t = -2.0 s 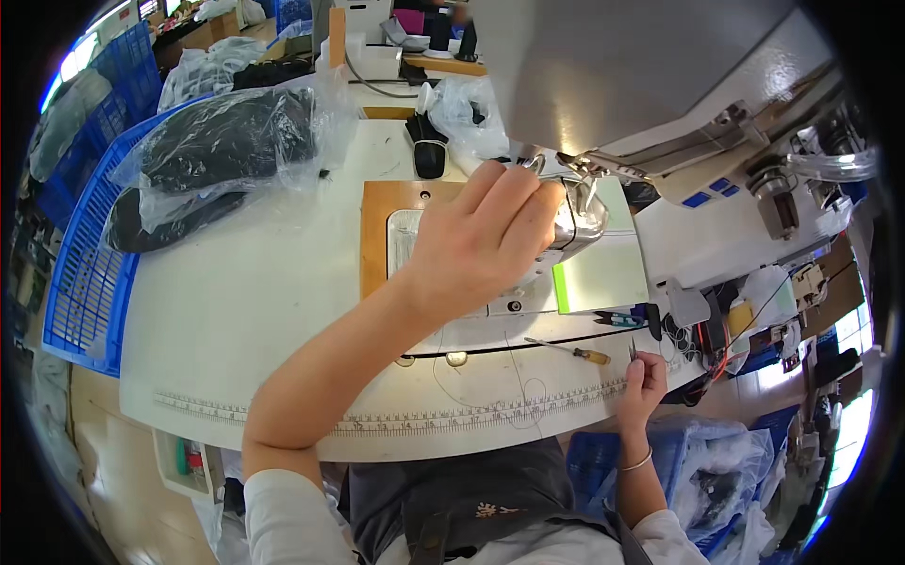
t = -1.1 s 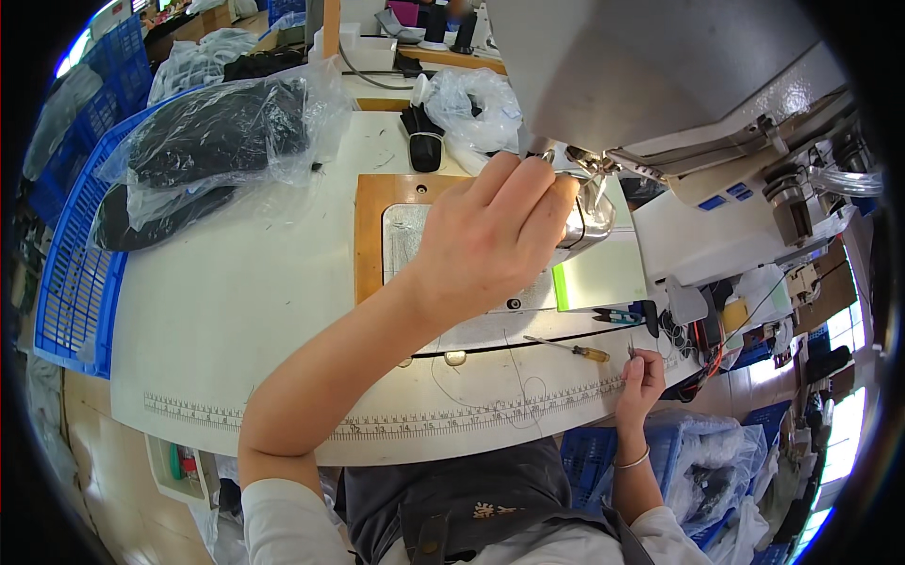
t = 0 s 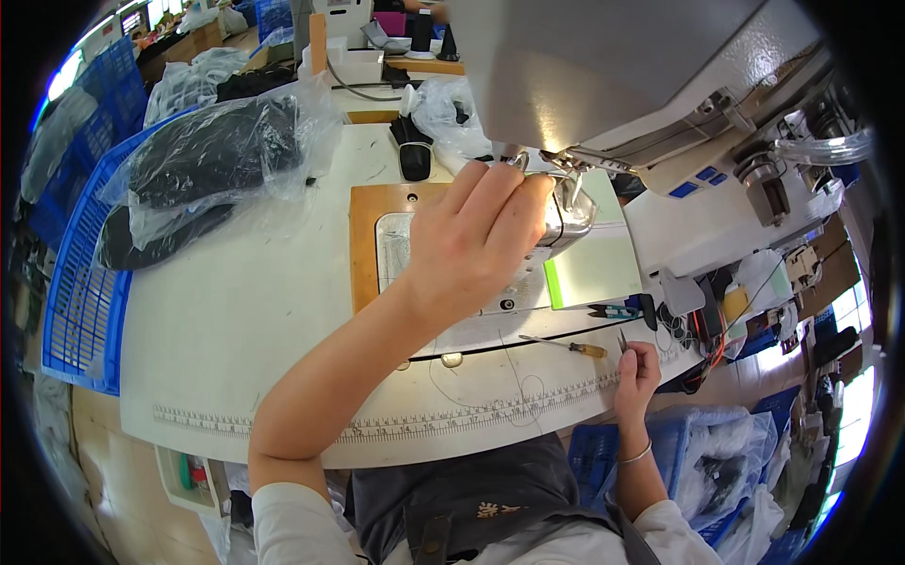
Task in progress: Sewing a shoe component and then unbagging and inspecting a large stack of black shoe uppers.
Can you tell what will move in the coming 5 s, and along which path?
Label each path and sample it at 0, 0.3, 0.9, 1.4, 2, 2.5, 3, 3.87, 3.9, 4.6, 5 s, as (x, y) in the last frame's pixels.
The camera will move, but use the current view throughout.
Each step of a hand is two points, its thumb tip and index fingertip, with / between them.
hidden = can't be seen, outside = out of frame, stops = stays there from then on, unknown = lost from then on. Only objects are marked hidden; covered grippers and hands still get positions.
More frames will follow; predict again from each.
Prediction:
grey-blue thread snips: (624, 345) (622, 344) (622, 346) (619, 276) (622, 289) (602, 309) (607, 334) (611, 361) stops
left hand: (523, 191)/(536, 181) (516, 203)/(535, 186) (514, 194)/(533, 185) (514, 201)/(535, 177) (490, 176)/(493, 157) (495, 202)/(486, 190) (463, 441)/(424, 363) (559, 480)/(591, 459) (553, 481)/(586, 458) (166, 434)/(141, 419) (294, 516)/(277, 510)
right hand: (626, 352)/(625, 349) (625, 352)/(624, 350) (622, 354)/(623, 350) (599, 260)/(592, 221) (582, 280)/(591, 263) (594, 324)/(610, 295) (523, 320)/(539, 297) (586, 476)/(563, 465) (580, 473)/(564, 473) (665, 372)/(661, 370) (581, 440)/(573, 445)

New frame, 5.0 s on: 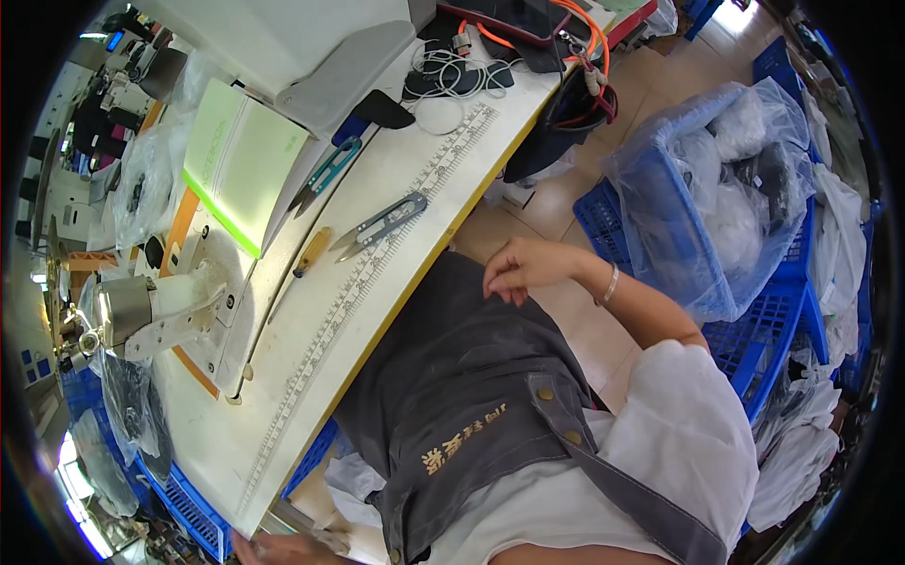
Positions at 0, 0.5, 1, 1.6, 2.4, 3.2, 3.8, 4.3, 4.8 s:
left hand: (251, 536)/(240, 538) (424, 328)/(437, 331) (307, 334)/(330, 331) (463, 348)/(468, 333) (340, 328)/(341, 313) (326, 332)/(325, 310) (330, 333)/(331, 309) (337, 343)/(338, 310) (347, 337)/(348, 315)
right hand: (493, 289)/(494, 296) (607, 192)/(587, 182) (516, 284)/(507, 303) (472, 317)/(425, 315) (595, 112)/(591, 115) (531, 133)/(526, 129) (565, 177)/(554, 165) (572, 196)/(574, 190) (590, 163)/(594, 163)

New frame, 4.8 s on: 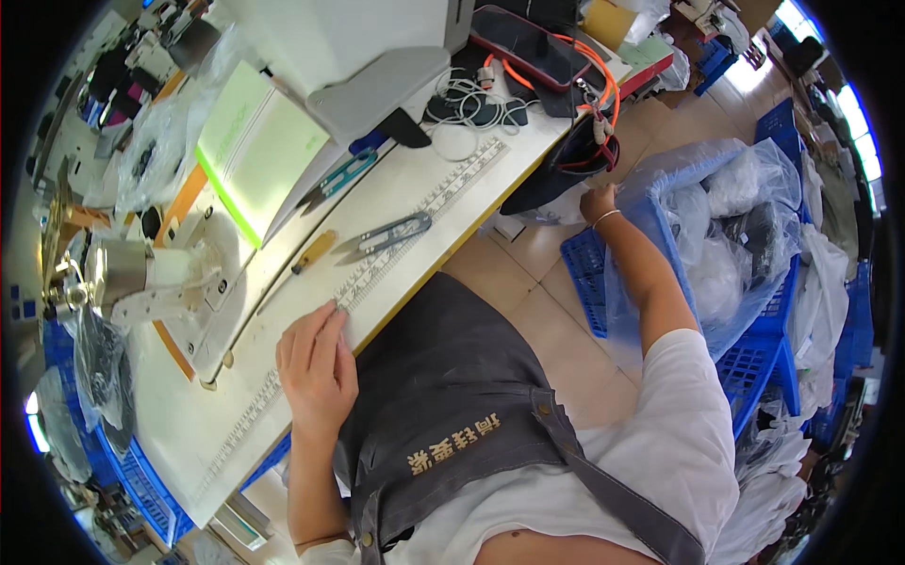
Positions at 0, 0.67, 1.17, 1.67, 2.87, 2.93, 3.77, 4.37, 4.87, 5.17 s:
small clear plastic scrap: (560, 209) (582, 201) hidden hidden hidden hidden hidden hidden hidden hidden
translucent plastic bag: hidden hidden hidden hidden (342, 495) (342, 495) (356, 493) (363, 494) (344, 524) (311, 560)
stack of black shoe uppers: hidden hidden hidden hidden (342, 495) (342, 495) (356, 493) (363, 494) (345, 524) (312, 558)
left hand: (334, 339)/(339, 317) (213, 554)/(204, 553) (246, 543)/(238, 522) (328, 498)/(332, 496) (346, 452)/(375, 454) (347, 453)/(372, 454) (398, 469)/(385, 477) (398, 473)/(386, 481) (376, 508)/(373, 515) outside
right hand: (586, 205)/(589, 206) (575, 223)/(581, 218) (529, 251)/(525, 244) (412, 334)/(419, 325) (213, 501)/(209, 493) (211, 501)/(208, 492) (211, 506)/(212, 497) (217, 507)/(217, 500) (224, 485)/(223, 490) (228, 492)/(226, 495)

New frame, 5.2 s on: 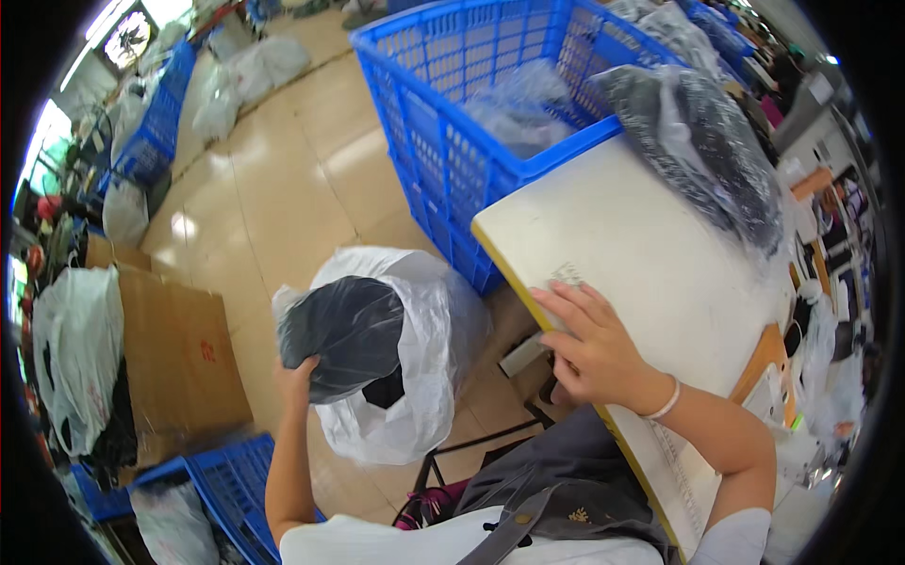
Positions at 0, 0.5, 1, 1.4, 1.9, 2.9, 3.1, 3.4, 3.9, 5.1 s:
translucent plastic bag: (342, 333) (268, 219) (778, 367) (715, 323) (723, 360) (741, 328) (804, 329) (718, 358) (697, 344) (731, 362)
stack of black shoe uppers: (345, 336) (265, 227) (777, 370) (718, 328) (724, 364) (742, 329) (802, 335) (717, 362) (696, 347) (730, 365)
left hand: (317, 356)/(300, 346) (153, 359)/(165, 299) (643, 244)/(627, 177) (552, 110)/(568, 78) (658, 472)/(684, 463) (672, 430)/(726, 374) (677, 431)/(712, 365) (582, 479)/(595, 453) (613, 462)/(649, 437) (673, 466)/(704, 452)
right hand: (568, 353)/(562, 343) (582, 333)/(594, 251) (771, 494)/(777, 408) (750, 440)/(787, 420) (692, 465)/(708, 441) (785, 352)/(780, 353) (822, 359)/(828, 358) (696, 452)/(707, 452) (664, 484)/(670, 481) (721, 463)/(728, 462)

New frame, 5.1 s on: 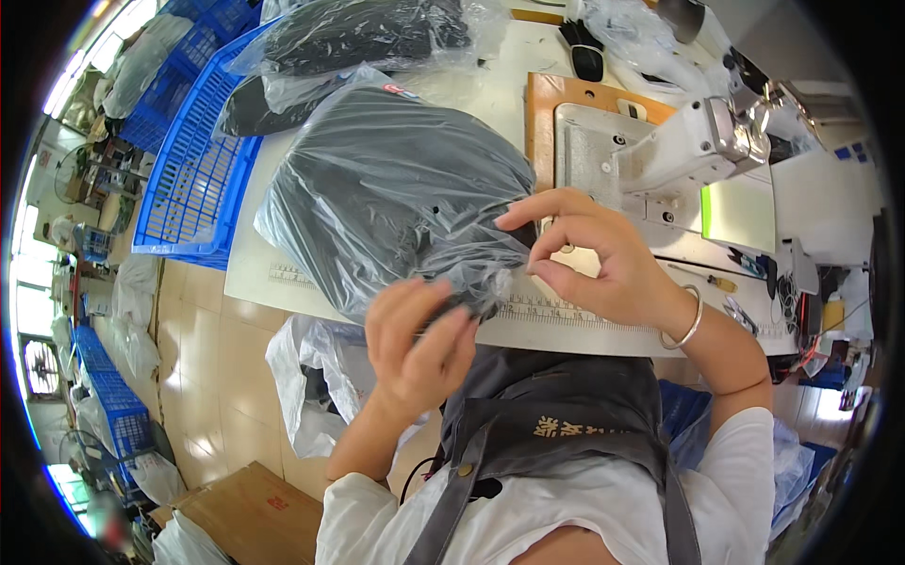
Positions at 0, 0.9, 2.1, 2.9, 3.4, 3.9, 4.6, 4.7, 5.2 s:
translucent plastic bag: (396, 201) (402, 200) (397, 206) (400, 202) (401, 199) (400, 202) (437, 225) (442, 229) (448, 258)
stack of black shoe uppers: (400, 202) (408, 201) (408, 208) (413, 204) (417, 201) (414, 205) (424, 213) (424, 213) (438, 236)
left hand: (484, 324)/(458, 299) (469, 303)/(467, 292) (456, 326)/(455, 319) (461, 324)/(458, 319) (473, 320)/(475, 310) (467, 319)/(470, 296) (487, 366)/(492, 358) (466, 365)/(467, 361) (522, 449)/(538, 439)
right hand: (543, 274)/(547, 266) (510, 293)/(511, 276) (492, 301)/(499, 293) (493, 291)/(499, 287) (498, 309)/(499, 297) (509, 296)/(520, 273) (676, 185)/(637, 211) (707, 192)/(674, 197) (532, 350)/(505, 315)

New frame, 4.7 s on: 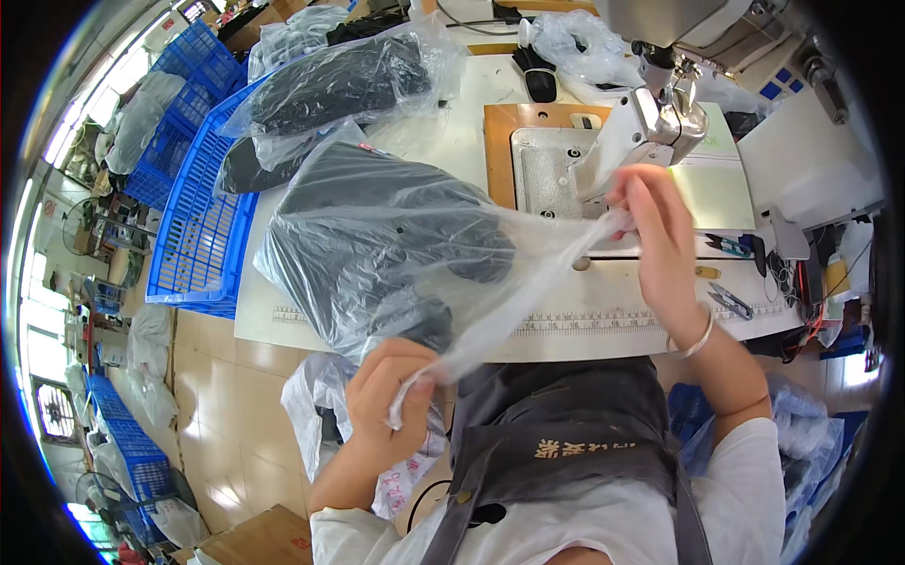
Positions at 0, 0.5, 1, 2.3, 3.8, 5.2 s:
translucent plastic bag: (403, 254) (417, 281) (396, 244) (439, 292) (220, 287) (220, 287)
stack of black shoe uppers: (385, 243) (400, 260) (370, 236) (425, 290) (411, 142) (327, 221)
left hand: (433, 371)/(435, 367) (502, 449)/(511, 436) (506, 400)/(490, 359) (364, 157)/(360, 173) (318, 211)/(303, 183) (287, 288)/(273, 273)
right hand: (647, 174)/(617, 188) (502, 355)/(471, 325) (476, 339)/(439, 269) (517, 299)/(499, 274) (627, 163)/(526, 111) (341, 277)/(332, 239)

